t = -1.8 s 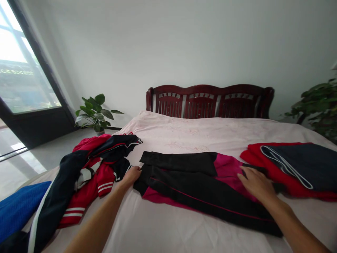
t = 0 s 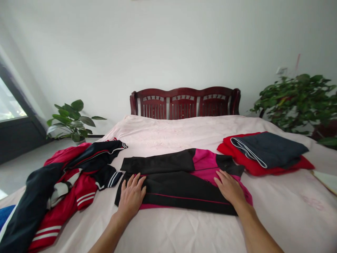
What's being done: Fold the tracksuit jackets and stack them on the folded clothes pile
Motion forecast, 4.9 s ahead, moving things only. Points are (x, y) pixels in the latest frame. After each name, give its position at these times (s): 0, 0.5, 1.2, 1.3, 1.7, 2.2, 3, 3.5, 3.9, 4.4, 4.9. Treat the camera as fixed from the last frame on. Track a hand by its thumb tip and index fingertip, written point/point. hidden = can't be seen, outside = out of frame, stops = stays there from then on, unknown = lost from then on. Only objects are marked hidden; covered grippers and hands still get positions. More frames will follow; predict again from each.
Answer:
left hand: (143, 186)/(145, 177) (142, 188)/(144, 182) (130, 162)/(127, 159) (127, 160)/(125, 158) (128, 168)/(127, 163) unknown
right hand: (216, 178)/(216, 171) (216, 178)/(215, 172) (191, 157)/(192, 162) (190, 160)/(190, 162) (189, 156)/(191, 161) (190, 158)/(192, 162) (190, 157)/(190, 156) (143, 175)/(140, 177) (140, 171)/(139, 171) (142, 169)/(138, 169) (157, 168)/(150, 168)

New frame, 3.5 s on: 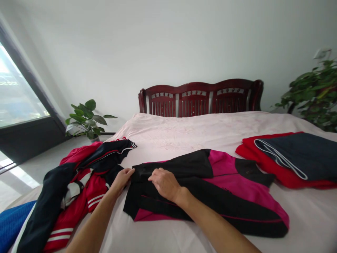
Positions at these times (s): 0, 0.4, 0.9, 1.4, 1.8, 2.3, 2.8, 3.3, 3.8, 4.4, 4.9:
black and magenta tracksuit jacket: (197, 185) (197, 185) (199, 185) (196, 185) (195, 185) (196, 185) (197, 187) (196, 186) (192, 187) stops
left hand: (137, 169)/(134, 174) (138, 167)/(137, 170) (143, 167)/(140, 166) (140, 174)/(141, 165) (137, 173)/(136, 170) (136, 174)/(138, 170) (135, 166)/(134, 166) (132, 163)/(132, 164) (133, 164)/(135, 162) (128, 171)/(131, 168) (130, 165)/(132, 162)
right hand: (153, 180)/(150, 182) (150, 175)/(148, 175) (152, 173)/(148, 172) (168, 173)/(161, 172) (194, 169)/(187, 165) (178, 176)/(175, 174) (182, 177)/(180, 176) (186, 182)/(185, 184) (209, 156)/(207, 149) (220, 160)/(217, 160) (215, 154)/(212, 155)

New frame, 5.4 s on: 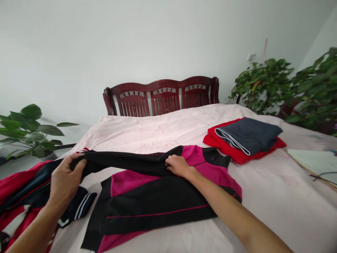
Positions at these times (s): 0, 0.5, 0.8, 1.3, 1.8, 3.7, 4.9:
left hand: (85, 160)/(85, 156) (92, 209)/(93, 207) (100, 193)/(103, 193) (107, 189)/(103, 194) (106, 181)/(101, 185) unknown
right hand: (168, 166)/(166, 164) (179, 169)/(175, 168) (175, 163)/(173, 160) (173, 160)/(175, 162) (169, 156)/(173, 154) (187, 157)/(188, 152) (161, 186)/(155, 165)

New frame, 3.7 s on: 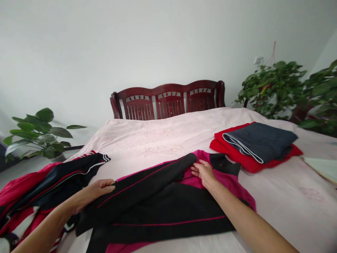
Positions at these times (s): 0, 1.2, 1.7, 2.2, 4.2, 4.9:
right hand: (193, 163)/(194, 158) (166, 193)/(161, 171) (179, 128)/(177, 132) (180, 123)/(181, 128) (190, 162)/(185, 161) (195, 167)/(188, 165)

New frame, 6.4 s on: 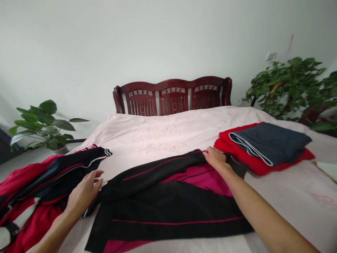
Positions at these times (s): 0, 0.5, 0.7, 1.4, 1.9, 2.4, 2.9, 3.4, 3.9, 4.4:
black and magenta tracksuit jacket: (175, 192) (173, 192) (171, 192) (173, 199) (174, 201) (174, 201) (174, 201) (177, 194) stops
left hand: (104, 178)/(105, 173) (140, 191)/(141, 177) (140, 191)/(141, 176) (132, 198)/(134, 183) (130, 196)/(131, 183) (126, 207)/(131, 191) (123, 210)/(129, 196) stops
right hand: (203, 151)/(205, 152) (191, 159)/(191, 153) (202, 158)/(201, 152) (211, 192)/(211, 178) (218, 186)/(220, 175) (218, 186)/(220, 175) (219, 185)/(218, 176) (205, 150)/(203, 151) (199, 155)/(199, 153) (202, 155)/(204, 155)

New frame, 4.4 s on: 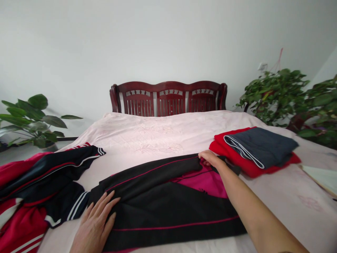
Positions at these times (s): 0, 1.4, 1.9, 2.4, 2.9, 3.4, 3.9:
left hand: (113, 214)/(119, 198) (182, 170)/(183, 172) (114, 199)/(117, 192) (104, 165)/(101, 167) (106, 183)/(109, 168) (105, 180)/(110, 186) (115, 177)/(113, 181)
right hand: (197, 156)/(199, 157) (182, 160)/(179, 161) (185, 159)/(183, 159) (171, 172)/(172, 171) (182, 179)/(180, 181) (185, 184)/(181, 184) (156, 185)/(159, 184)

